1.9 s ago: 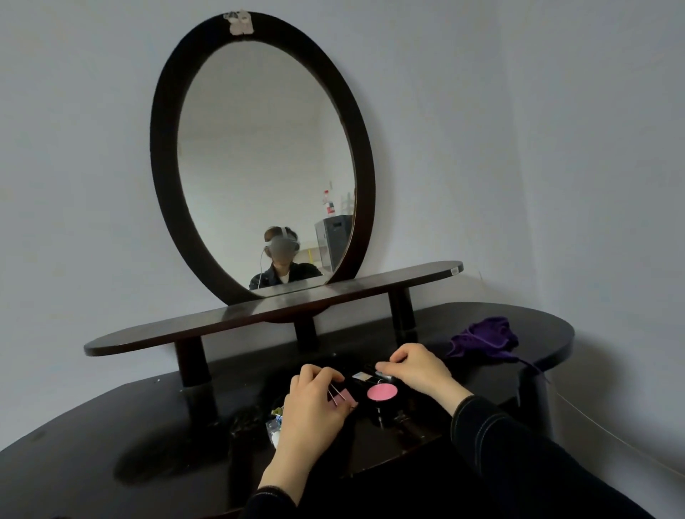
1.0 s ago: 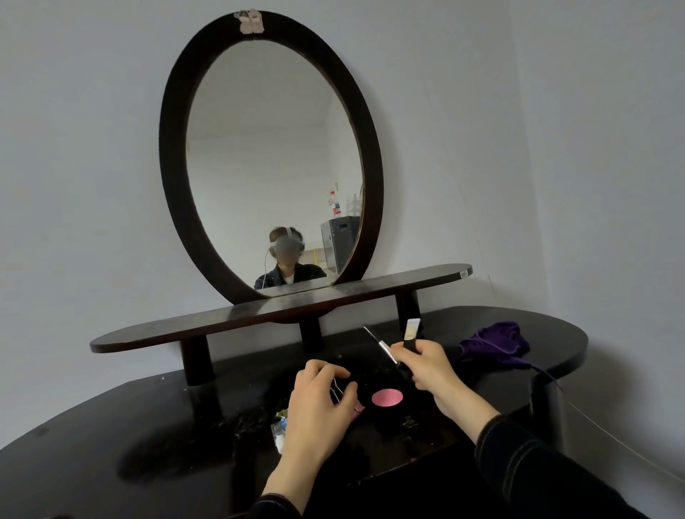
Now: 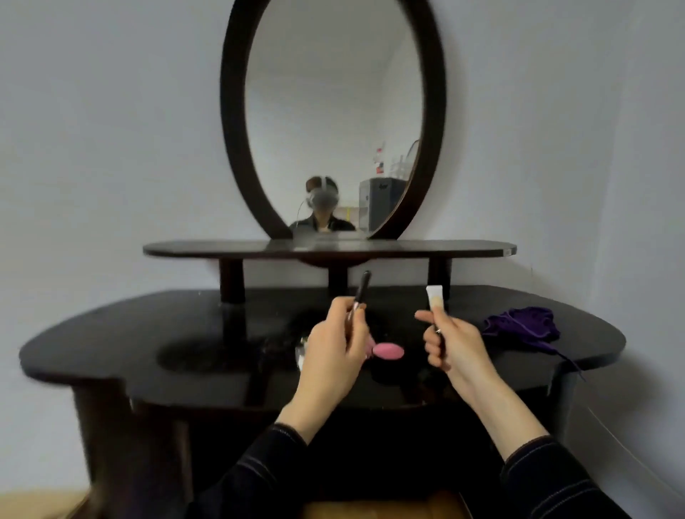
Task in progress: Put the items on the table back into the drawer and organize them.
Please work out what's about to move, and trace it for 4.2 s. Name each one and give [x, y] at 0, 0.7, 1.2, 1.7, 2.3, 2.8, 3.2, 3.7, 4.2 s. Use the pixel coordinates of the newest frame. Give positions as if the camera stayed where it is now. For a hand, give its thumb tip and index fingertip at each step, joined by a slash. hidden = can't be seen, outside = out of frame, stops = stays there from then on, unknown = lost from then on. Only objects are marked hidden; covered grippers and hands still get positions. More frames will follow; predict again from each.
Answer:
beige cosmetic tube with black cap: [437, 307] outside outside outside outside outside outside stops
black and silver makeup brush: [359, 299] outside outside outside outside outside outside outside outside
left hand: [363, 310]/[366, 314] outside outside outside outside outside outside outside outside
right hand: [434, 309]/[417, 316] outside outside outside outside outside outside outside outside

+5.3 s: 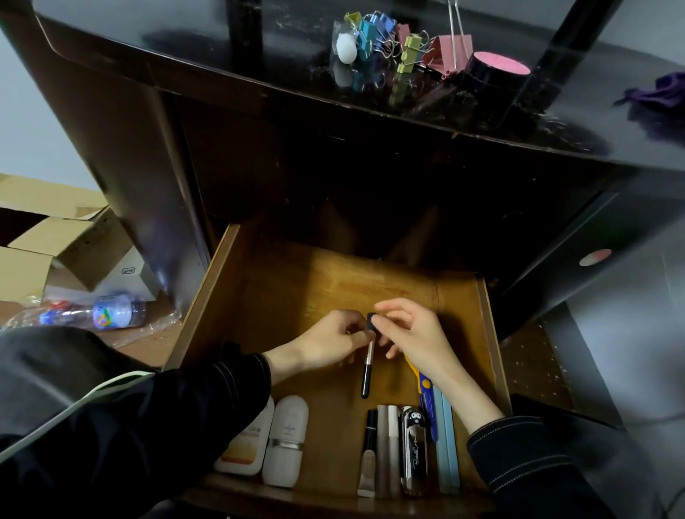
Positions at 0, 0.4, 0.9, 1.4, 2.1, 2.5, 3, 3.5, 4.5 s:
black and silver makeup brush: [369, 355] [393, 363] [381, 374] [380, 378] [373, 437] [373, 443] [373, 443] [373, 444] hidden
bunch of small, mostly blue binder clips: [375, 32] [375, 32] [375, 32] [375, 32] [375, 32] [375, 32] [375, 32] [375, 32] [368, 52]
left hand: [373, 330]/[369, 339] [382, 415]/[368, 401] [366, 428]/[362, 406] [376, 424]/[368, 407] [362, 423]/[364, 406] [362, 427]/[362, 413] [363, 428]/[363, 413] [373, 371]/[365, 366] [332, 25]/[347, 7]
right hand: [376, 319]/[375, 307] [390, 329]/[388, 322] [379, 340]/[379, 334] [382, 342]/[381, 339] [374, 398]/[373, 389] [375, 402]/[374, 398] [375, 406]/[379, 402] [385, 343]/[380, 352] [389, 40]/outside

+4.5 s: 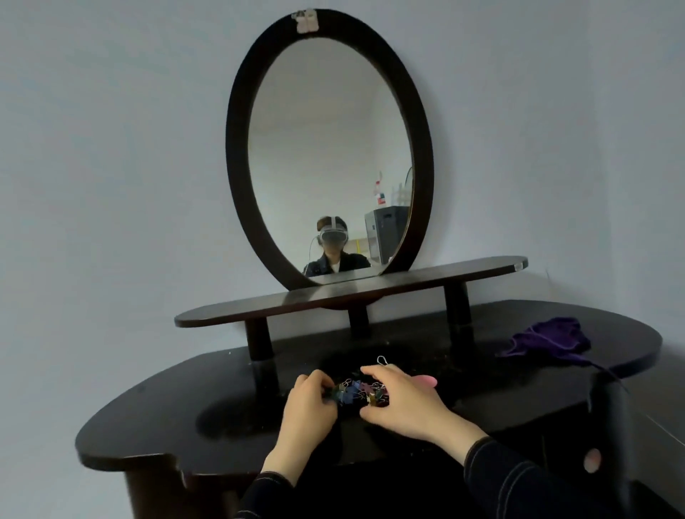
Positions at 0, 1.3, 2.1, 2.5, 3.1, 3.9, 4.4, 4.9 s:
bunch of small, mostly blue binder clips: [349, 393] [361, 390] [367, 368] [365, 378] [341, 364] [319, 374] [337, 386] outside
small yellow binder clip: [374, 399] [374, 399] [374, 399] [374, 399] hidden hidden [382, 373] [422, 465]
left hand: [327, 401]/[332, 388] [349, 393]/[353, 390] [359, 380]/[368, 380] [348, 346]/[365, 374] [316, 350]/[353, 354] [311, 360]/[315, 360] [336, 369]/[339, 370] [402, 503]/[409, 507]
right hand: [359, 407]/[359, 362] [369, 371]/[367, 376] [361, 359]/[362, 358] [366, 351]/[366, 351] [320, 365]/[318, 372] [352, 380]/[345, 375] [387, 364]/[384, 359] [430, 453]/[431, 439]

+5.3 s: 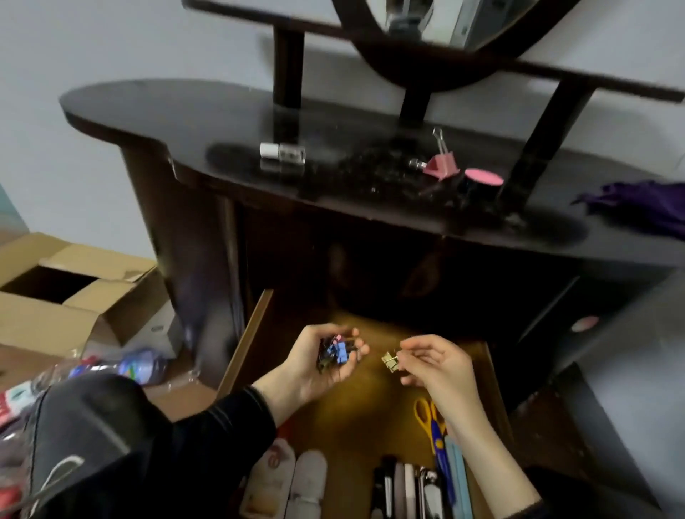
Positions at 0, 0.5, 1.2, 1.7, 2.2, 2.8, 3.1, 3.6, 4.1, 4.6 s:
bunch of small, mostly blue binder clips: [336, 351] [345, 371] [338, 367] [338, 367] [341, 378] [349, 387] [352, 387] [348, 380] [349, 385] [336, 371]
small yellow binder clip: [391, 362] [361, 442] [346, 490] outside stops
small pink binder clip: [338, 339] [351, 359] [344, 356] [344, 356] [350, 368] [360, 381] [360, 375] [372, 364] [376, 377] [358, 486]
small yellow binder clip: hidden hidden hidden hidden hidden hidden [340, 397] [337, 393] [336, 395] [327, 382]
left hand: [353, 334]/[360, 336] [361, 358]/[362, 359] [355, 357]/[355, 360] [353, 356]/[355, 358] [355, 367]/[360, 366] [364, 364]/[373, 382] [365, 367]/[372, 380] [370, 364]/[374, 376] [373, 372]/[375, 378] [349, 357]/[355, 364]
right hand: [400, 358]/[400, 349] [361, 435]/[356, 429] [346, 483]/[350, 482] outside [385, 368]/[381, 372] [361, 385]/[359, 379] [368, 377]/[365, 373] [377, 368]/[376, 364] [379, 368]/[377, 367] [362, 477]/[362, 480]

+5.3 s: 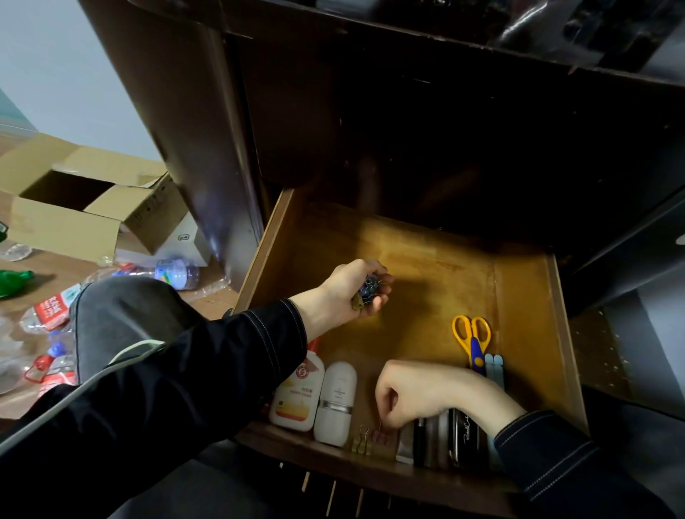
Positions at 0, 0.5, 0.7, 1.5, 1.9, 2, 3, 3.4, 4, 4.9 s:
bunch of small, mostly blue binder clips: [369, 289] [368, 290] [368, 290] [369, 288] [386, 304] [389, 310] [387, 313] [383, 300] [379, 302] [372, 293]
small pink binder clip: hidden hidden hidden hidden [386, 286] [390, 290] [398, 293] [409, 289] [413, 297] [362, 431]
small yellow binder clip: [358, 302] [357, 303] [357, 303] [358, 301] [373, 319] [372, 323] [369, 321] hidden hidden hidden
left hand: [384, 274]/[391, 283] [384, 274]/[391, 283] [384, 275]/[391, 283] [382, 264]/[394, 282] [394, 270]/[407, 304] [399, 269]/[412, 309] [402, 274]/[411, 311] [410, 276]/[405, 302] [411, 291]/[404, 298] [386, 279]/[389, 287]
right hand: [387, 421]/[388, 423] [387, 425]/[382, 425] [386, 424]/[382, 427] [372, 382]/[384, 390] [402, 296]/[399, 278] [396, 305]/[394, 281] [402, 297]/[401, 298] [417, 292]/[416, 289] [420, 285]/[417, 291] [365, 413]/[367, 417]

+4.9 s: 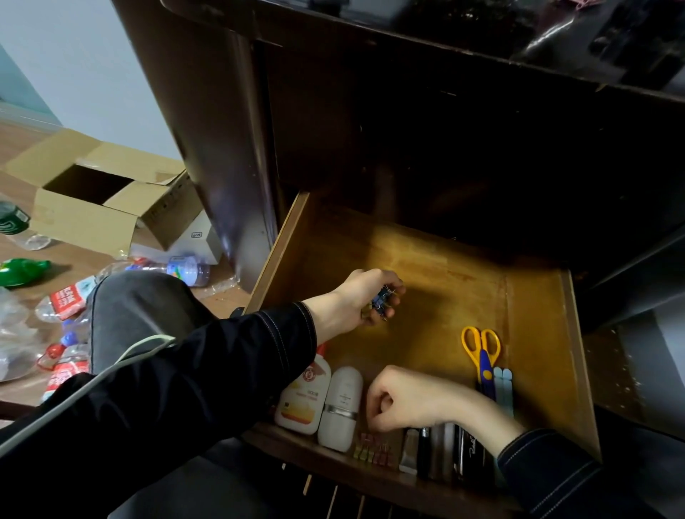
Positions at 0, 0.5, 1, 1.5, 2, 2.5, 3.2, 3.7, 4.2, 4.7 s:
bunch of small, mostly blue binder clips: [382, 300] [382, 301] [383, 298] [382, 297] [388, 302] [379, 299] [380, 300] [379, 299] [383, 296] [399, 319]
small yellow binder clip: hidden hidden hidden [372, 313] [385, 321] [389, 395] [387, 440] [386, 446] stops
left hand: [397, 287]/[400, 294] [398, 287]/[400, 295] [398, 284]/[403, 296] [389, 282]/[401, 300] [406, 290]/[403, 302] [389, 286]/[398, 294] [390, 287]/[399, 296] [390, 287]/[399, 295] [388, 276]/[403, 293] [409, 283]/[413, 307]
right hand: [370, 420]/[372, 424] [370, 421]/[369, 424] [368, 414]/[376, 420] [410, 303]/[409, 312] [395, 311]/[395, 324] [389, 383]/[397, 387] [387, 426]/[386, 427] [386, 430]/[383, 429] [388, 367]/[400, 383] [405, 314]/[404, 302]

